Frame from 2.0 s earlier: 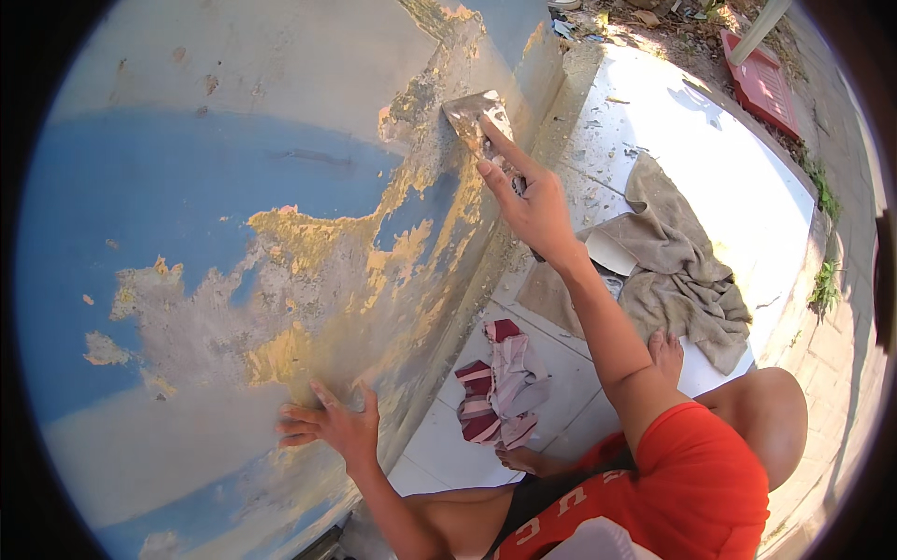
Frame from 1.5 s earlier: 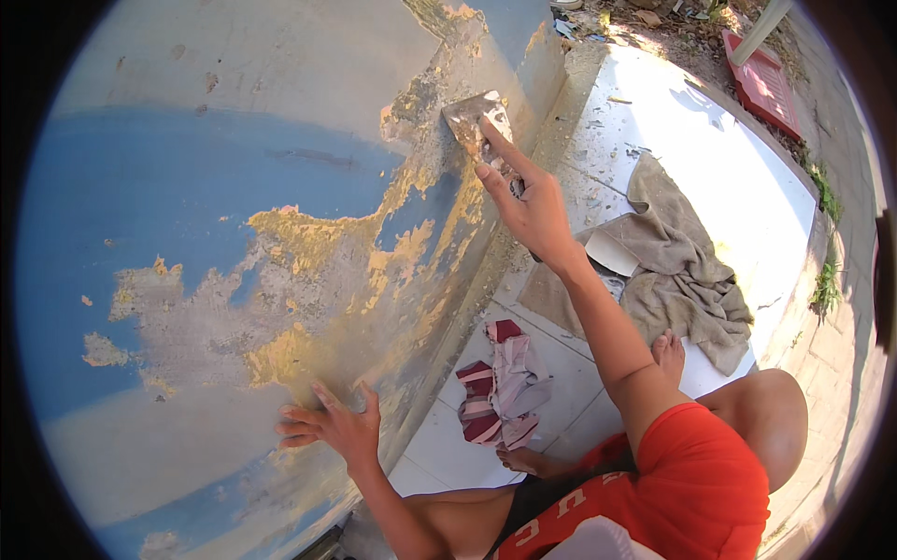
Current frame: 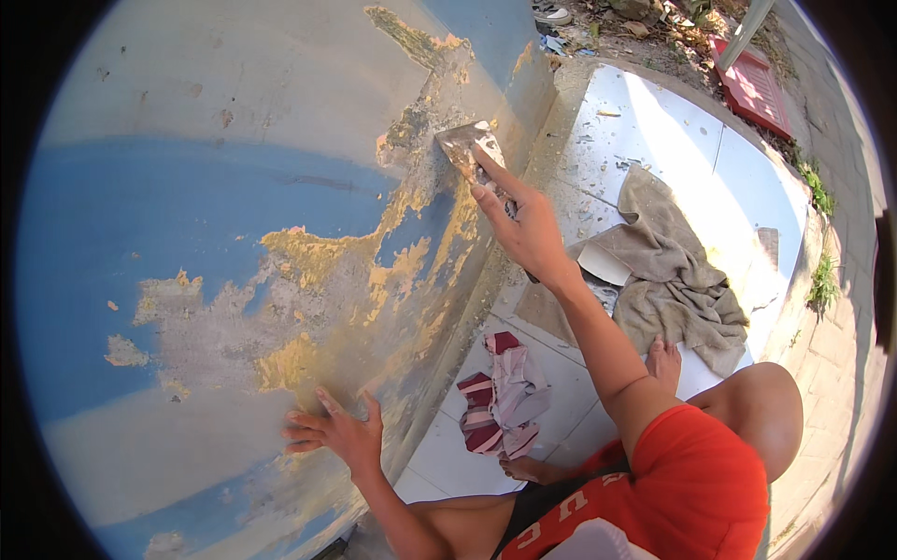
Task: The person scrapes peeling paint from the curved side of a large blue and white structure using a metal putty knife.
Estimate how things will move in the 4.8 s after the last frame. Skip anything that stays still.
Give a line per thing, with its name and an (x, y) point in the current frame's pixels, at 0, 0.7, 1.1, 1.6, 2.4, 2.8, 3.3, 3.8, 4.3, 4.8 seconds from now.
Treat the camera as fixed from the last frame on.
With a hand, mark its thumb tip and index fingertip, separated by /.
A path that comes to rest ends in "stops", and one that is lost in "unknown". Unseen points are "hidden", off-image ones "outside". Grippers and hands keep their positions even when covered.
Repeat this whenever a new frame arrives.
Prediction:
metal putty knife with black handle: (484, 167) (509, 114) (509, 185) (460, 190) (476, 167) (489, 158) (479, 169) (485, 148) (499, 134) (485, 158)
left hand: (361, 390)/(309, 382) (363, 387)/(310, 381) (339, 408)/(288, 408) (234, 442)/(196, 457) (226, 453)/(188, 467) (230, 450)/(194, 464) (226, 457)/(190, 470) (225, 455)/(189, 468) (229, 446)/(192, 458) (227, 453)/(190, 467)
right hand: (472, 189)/(477, 145) (497, 116)/(512, 80) (502, 190)/(507, 153) (459, 213)/(461, 174) (475, 190)/(475, 153) (485, 176)/(484, 143) (477, 190)/(477, 153) (484, 173)/(485, 136) (494, 164)/(495, 130) (482, 179)/(483, 140)

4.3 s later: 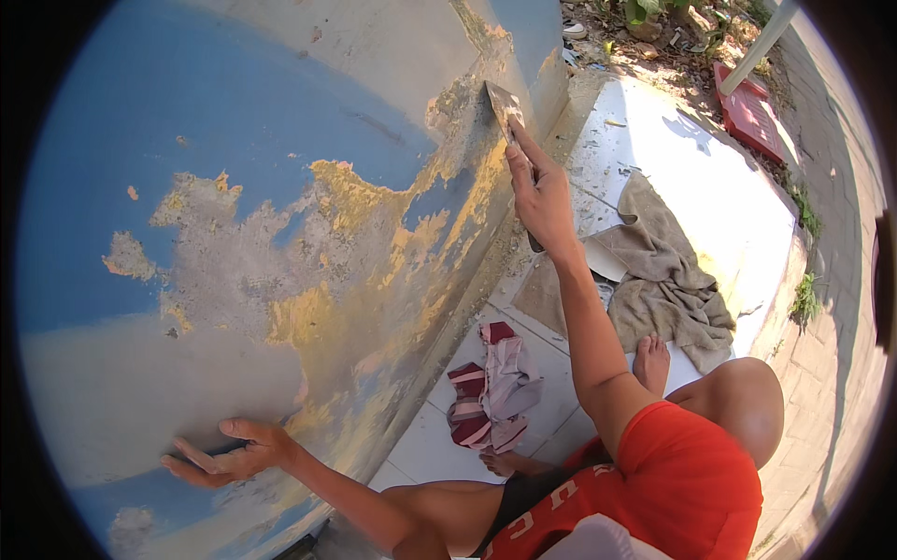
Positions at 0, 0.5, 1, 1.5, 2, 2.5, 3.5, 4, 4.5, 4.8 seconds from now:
metal putty knife with black handle: (514, 133) (501, 152) (495, 154) (504, 148) (513, 149) (510, 151) (511, 125) (504, 144) stops
right hand: (508, 158)/(509, 131) (497, 170)/(499, 136) (489, 171)/(493, 138) (502, 166)/(505, 134) (506, 166)/(509, 132) (504, 170)/(506, 135) (507, 139)/(507, 105) (502, 168)/(503, 133) stops

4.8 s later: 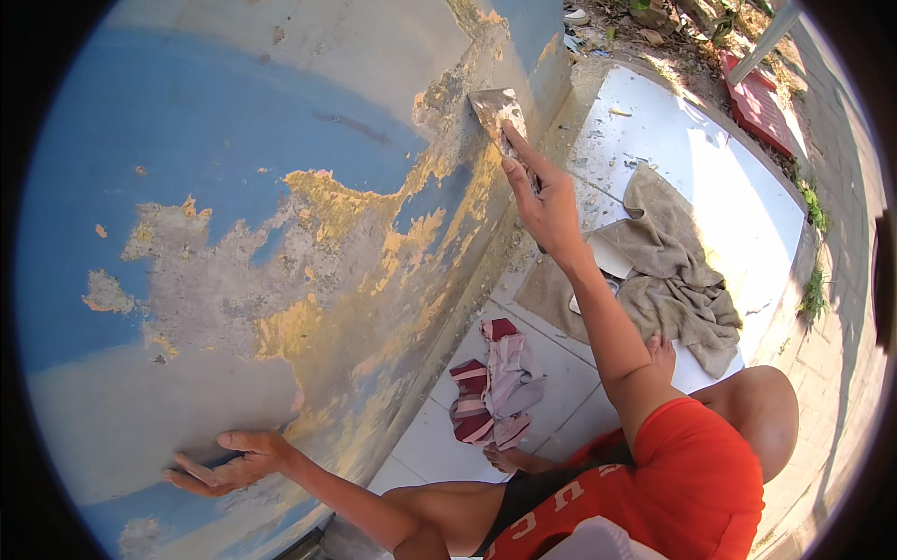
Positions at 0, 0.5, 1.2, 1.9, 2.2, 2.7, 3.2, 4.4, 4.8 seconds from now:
metal putty knife with black handle: (510, 140) (510, 137) (511, 150) (507, 145) (527, 103) (510, 141) (508, 147) (514, 129) (517, 116)
right hand: (506, 164)/(508, 125) (506, 161)/(509, 120) (505, 168)/(505, 130) (503, 168)/(505, 132) (515, 139)/(516, 108) (506, 159)/(507, 126) (506, 166)/(508, 129) (506, 158)/(510, 127) (510, 146)/(513, 115)

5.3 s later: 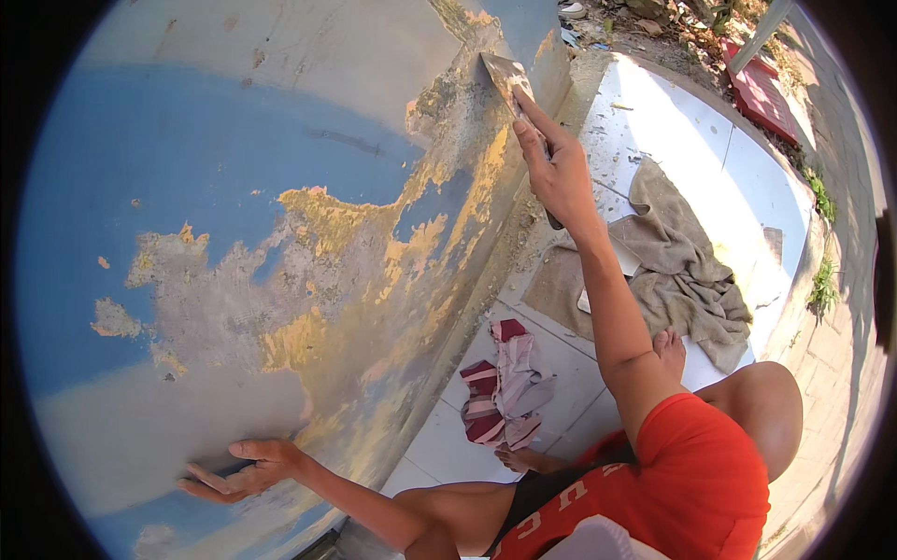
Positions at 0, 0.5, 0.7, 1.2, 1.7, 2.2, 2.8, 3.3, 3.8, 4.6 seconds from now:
metal putty knife with black handle: (521, 108) (569, 100) (545, 140) (541, 191) (531, 184) (522, 165) (494, 189) (505, 170) (426, 346) (555, 223)
left hand: (226, 450)/(185, 463) (227, 450)/(186, 467) (228, 448)/(186, 464) (222, 444)/(187, 454) (196, 446)/(188, 453) (203, 440)/(182, 448) (203, 442)/(178, 451) (204, 441)/(178, 451) (388, 402)/(348, 385) (368, 406)/(359, 401)
right hand: (510, 141)/(512, 110) (558, 106)/(560, 76) (530, 137)/(539, 111) (539, 184)/(534, 191) (523, 193)/(540, 169) (495, 178)/(525, 146) (459, 209)/(495, 167) (471, 192)/(507, 158) (421, 386)/(414, 346) (566, 260)/(541, 232)

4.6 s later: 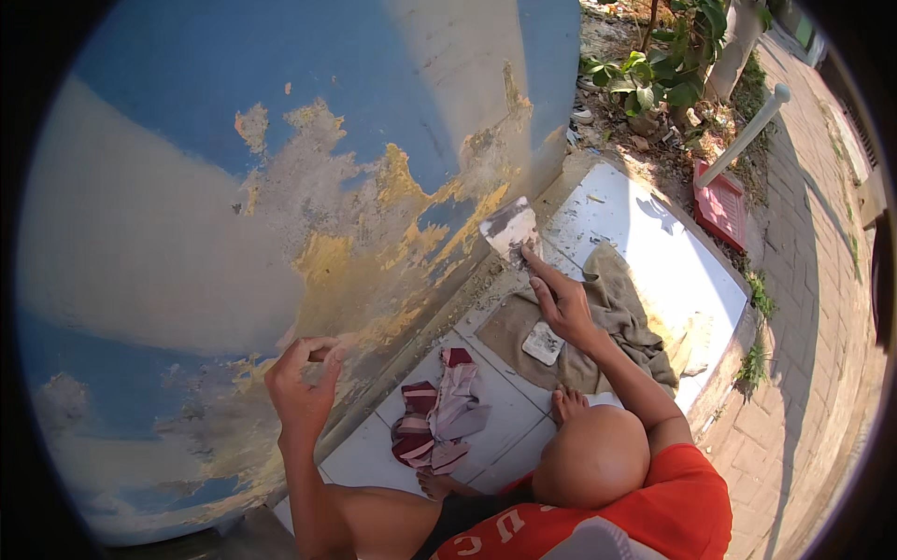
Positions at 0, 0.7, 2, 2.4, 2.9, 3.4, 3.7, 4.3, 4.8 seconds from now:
metal putty knife with black handle: (527, 258) (520, 180) (517, 160) (522, 171) (525, 175) (515, 175) (511, 173) (513, 180) (518, 184)
left hand: (341, 354)/(333, 348) (288, 481)/(279, 476) (295, 481)/(284, 482) (296, 486)/(284, 485) (293, 481)/(281, 478) (297, 483)/(285, 482) (300, 482)/(287, 480) (297, 480)/(284, 476) (294, 481)/(282, 473)
right hand: (528, 289)/(515, 261) (525, 206)/(518, 174) (522, 194)/(517, 158) (530, 200)/(523, 166) (531, 202)/(522, 170) (524, 206)/(513, 171) (518, 206)/(508, 169) (519, 211)/(512, 175) (520, 213)/(513, 177)

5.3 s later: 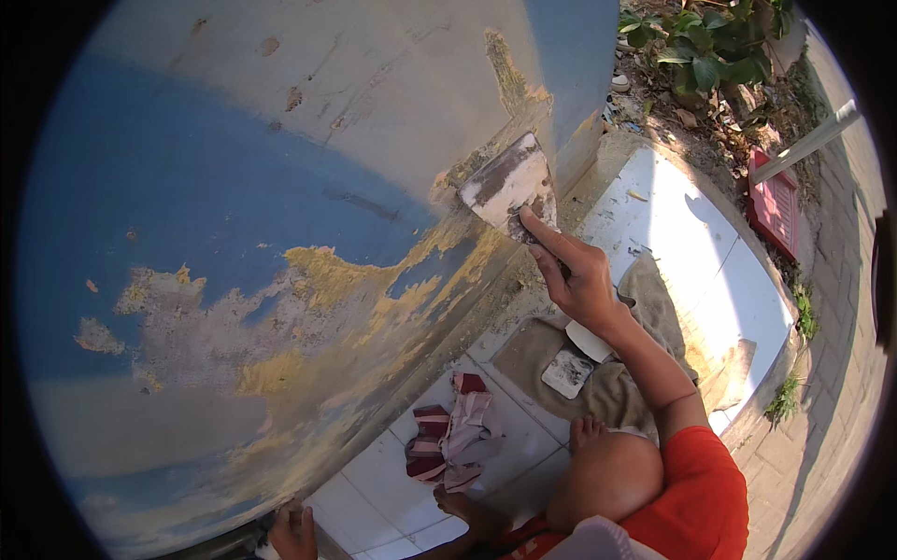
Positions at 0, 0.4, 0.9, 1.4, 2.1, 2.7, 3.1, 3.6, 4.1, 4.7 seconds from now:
metal putty knife with black handle: (527, 214) (537, 204) (528, 178) (535, 203) (527, 201) (522, 185) (530, 183) (533, 194) (579, 253) (595, 146)
left hand: (308, 511)/(295, 502) (307, 512)/(294, 505) (310, 515)/(300, 510) (306, 509)/(295, 502) (308, 506)/(296, 500) (307, 505)/(295, 497) (306, 509)/(293, 501) (311, 498)/(299, 490) (302, 492)/(306, 500) (236, 472)/(209, 458)
right hand: (531, 251)/(522, 209) (535, 237)/(530, 195) (532, 229)/(525, 179) (538, 242)/(530, 196) (534, 248)/(525, 198) (529, 237)/(520, 182) (535, 234)/(526, 181) (533, 231)/(526, 180) (579, 250)/(572, 229) (584, 171)/(584, 146)

